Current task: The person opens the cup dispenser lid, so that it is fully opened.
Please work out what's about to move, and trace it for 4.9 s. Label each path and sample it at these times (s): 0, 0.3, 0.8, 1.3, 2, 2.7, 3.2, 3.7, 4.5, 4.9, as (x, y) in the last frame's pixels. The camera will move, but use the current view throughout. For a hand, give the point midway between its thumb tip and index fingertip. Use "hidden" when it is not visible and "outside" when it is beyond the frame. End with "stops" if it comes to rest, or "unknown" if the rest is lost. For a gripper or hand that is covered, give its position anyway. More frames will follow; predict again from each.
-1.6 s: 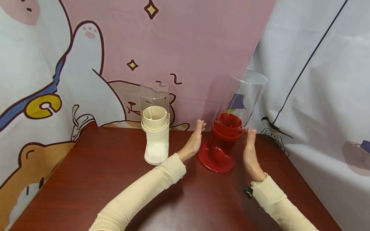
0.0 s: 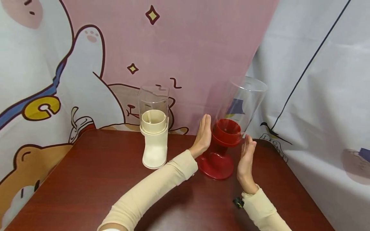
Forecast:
red cup dispenser base: (221, 149) (222, 149) (223, 150) (220, 150) (221, 149) (220, 150) (213, 157) (203, 165) (188, 174) (188, 175)
large clear cylindrical dispenser lid: (239, 108) (239, 108) (240, 109) (237, 110) (237, 108) (235, 110) (228, 114) (215, 121) (200, 126) (198, 127)
left hand: (212, 116) (218, 118) (219, 127) (215, 134) (215, 123) (213, 126) (205, 134) (192, 142) (183, 158) (187, 163)
right hand: (256, 137) (250, 139) (249, 132) (246, 127) (246, 129) (243, 130) (237, 132) (226, 140) (226, 128) (218, 120)

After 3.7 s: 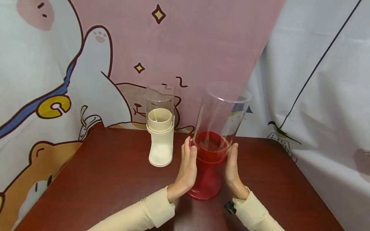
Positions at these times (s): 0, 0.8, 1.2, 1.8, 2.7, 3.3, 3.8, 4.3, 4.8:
red cup dispenser base: (208, 164) (193, 172) stops
large clear cylindrical dispenser lid: (220, 119) (205, 124) (204, 125) (206, 127) (209, 126) (202, 125) (210, 126) (202, 125) (205, 124)
left hand: (197, 140) (188, 157) (192, 161) (195, 164) stops
right hand: (232, 139) (232, 126) (223, 119) (221, 123) (224, 123) (216, 117) (226, 124) (216, 120) (220, 117)

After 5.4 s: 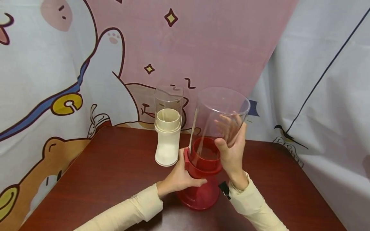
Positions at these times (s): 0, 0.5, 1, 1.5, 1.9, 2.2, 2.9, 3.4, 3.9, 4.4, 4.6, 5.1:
large clear cylindrical dispenser lid: (216, 126) (209, 124) (222, 121) (265, 111) (276, 117) (280, 124) (279, 142) stops
right hand: (230, 125) (220, 114) (236, 106) (284, 101) (293, 110) (296, 119) (292, 136) (292, 137) (290, 139) (287, 141) (299, 142) (283, 134)

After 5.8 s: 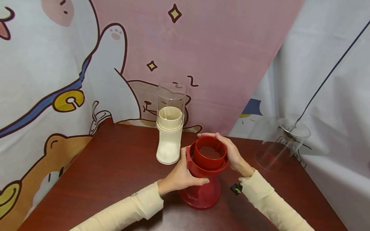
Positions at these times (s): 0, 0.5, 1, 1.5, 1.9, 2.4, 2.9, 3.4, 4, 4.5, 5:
red cup dispenser base: (206, 171) (206, 171) (206, 169) (207, 169) (208, 169) (207, 168) (210, 167) (213, 166) (224, 161) (236, 153) (242, 147)
left hand: (206, 163) (191, 159) (195, 155) (196, 146) (194, 151) (198, 145) (204, 141) (207, 138) (219, 134) (232, 127) (239, 121)

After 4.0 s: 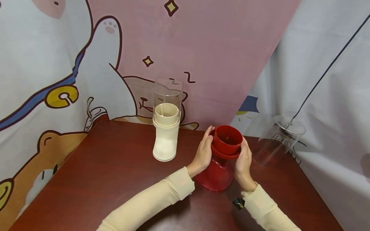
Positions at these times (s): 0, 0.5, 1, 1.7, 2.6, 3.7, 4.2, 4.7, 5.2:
red cup dispenser base: (221, 158) (232, 150) (238, 144) stops
left hand: (216, 131) (229, 124) (236, 119) (234, 118) (205, 135) (159, 139) (145, 119) (155, 109) (159, 110)
right hand: (246, 136) (256, 130) (260, 125) (262, 124) (263, 147) (216, 140) (197, 116) (190, 108) (188, 108)

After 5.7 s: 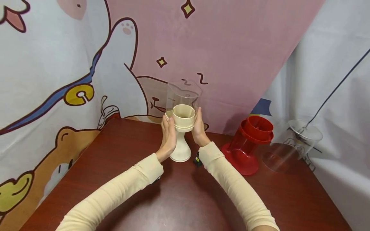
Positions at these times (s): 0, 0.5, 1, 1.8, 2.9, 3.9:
cream cup dispenser with clear lid: (182, 121) (181, 121) (182, 120) (181, 118) (185, 125) (201, 152)
left hand: (170, 117) (170, 108) (171, 114) (169, 106) (182, 120) (198, 149)
right hand: (204, 108) (202, 121) (203, 116) (206, 110) (203, 117) (222, 143)

